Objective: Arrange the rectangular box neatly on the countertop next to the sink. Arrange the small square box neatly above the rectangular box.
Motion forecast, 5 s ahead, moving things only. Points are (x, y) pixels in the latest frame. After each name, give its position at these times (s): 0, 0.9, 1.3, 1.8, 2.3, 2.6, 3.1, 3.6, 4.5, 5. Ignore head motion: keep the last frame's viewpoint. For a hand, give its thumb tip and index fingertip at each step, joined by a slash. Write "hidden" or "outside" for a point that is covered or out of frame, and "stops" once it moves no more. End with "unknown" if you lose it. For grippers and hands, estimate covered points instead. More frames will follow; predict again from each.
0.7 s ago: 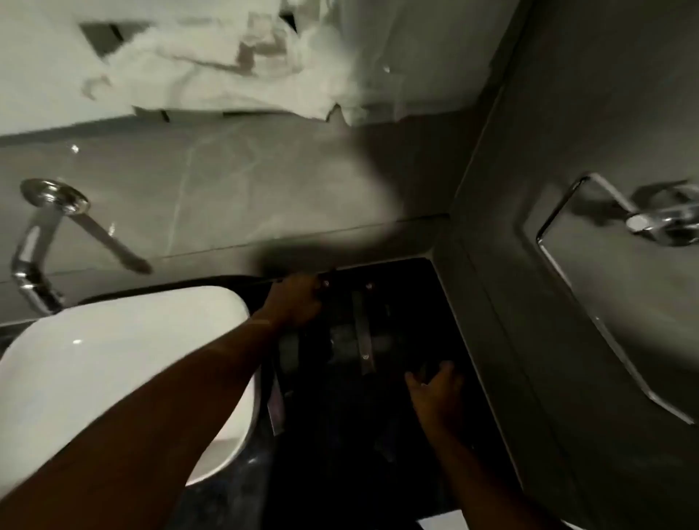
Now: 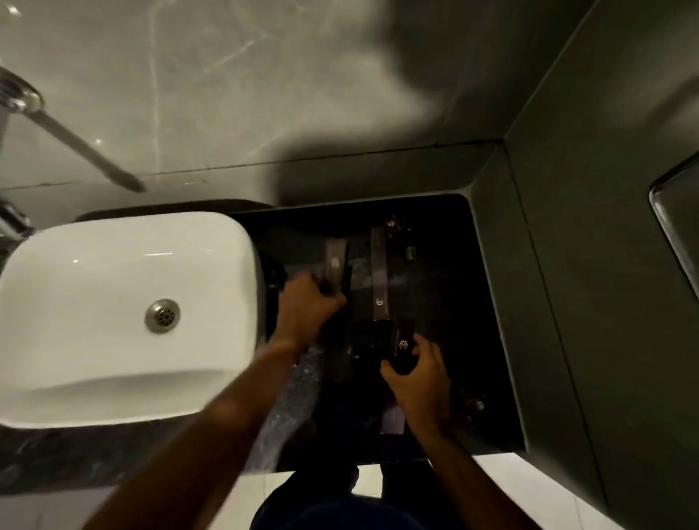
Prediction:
long purple rectangular box: (335, 266) (314, 410) (328, 414) stops
long purple rectangular box: (399, 377) (351, 408) (357, 401) stops
long purple rectangular box: (260, 350) (260, 350) (271, 324) (286, 297) (403, 365) (406, 376) (412, 386) stops
long purple rectangular box: (379, 273) (379, 273) (377, 267) (431, 350) (434, 353) (434, 375) stops
small green bottle: hidden (297, 339) (297, 339) (297, 339) (297, 339) (297, 339) (297, 339) (333, 316) (397, 274) (396, 277)
small green bottle: (411, 250) (411, 250) (411, 250) (411, 250) (411, 250) (411, 250) (411, 250) (411, 250) (432, 266) (429, 291)
left hand: (345, 300)/(326, 293) (317, 370)/(297, 374) (303, 322)/(280, 332) (292, 308)/(279, 304) (419, 374)/(396, 364) (418, 386)/(402, 376) (416, 379)/(385, 369) (324, 333)/(294, 312) (395, 285)/(389, 276) (402, 289)/(402, 274)
right hand: (380, 361)/(410, 336) (363, 354)/(382, 349) (363, 300)/(386, 287) (452, 329)/(440, 301) (423, 359)/(438, 337) (424, 381)/(433, 356) (424, 374)/(439, 357) (480, 413)/(494, 389) (420, 275)/(425, 261) (419, 301)/(425, 285)

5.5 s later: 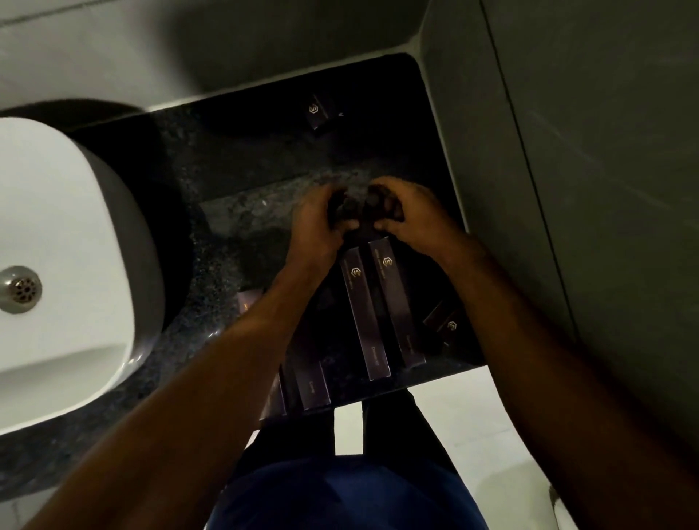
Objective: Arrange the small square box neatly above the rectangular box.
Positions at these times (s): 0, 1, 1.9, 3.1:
small square purple box: (318, 111) (270, 170) (224, 240) (217, 243)
small square purple box: (446, 323) (443, 288) (269, 228) (260, 230)
left hand: (356, 226)/(344, 191) (284, 180)/(267, 162) (248, 252)/(200, 182) (296, 317)/(277, 296)
right hand: (378, 227)/(374, 187) (422, 298)/(457, 274) (281, 255)/(266, 218) (361, 303)/(377, 278)

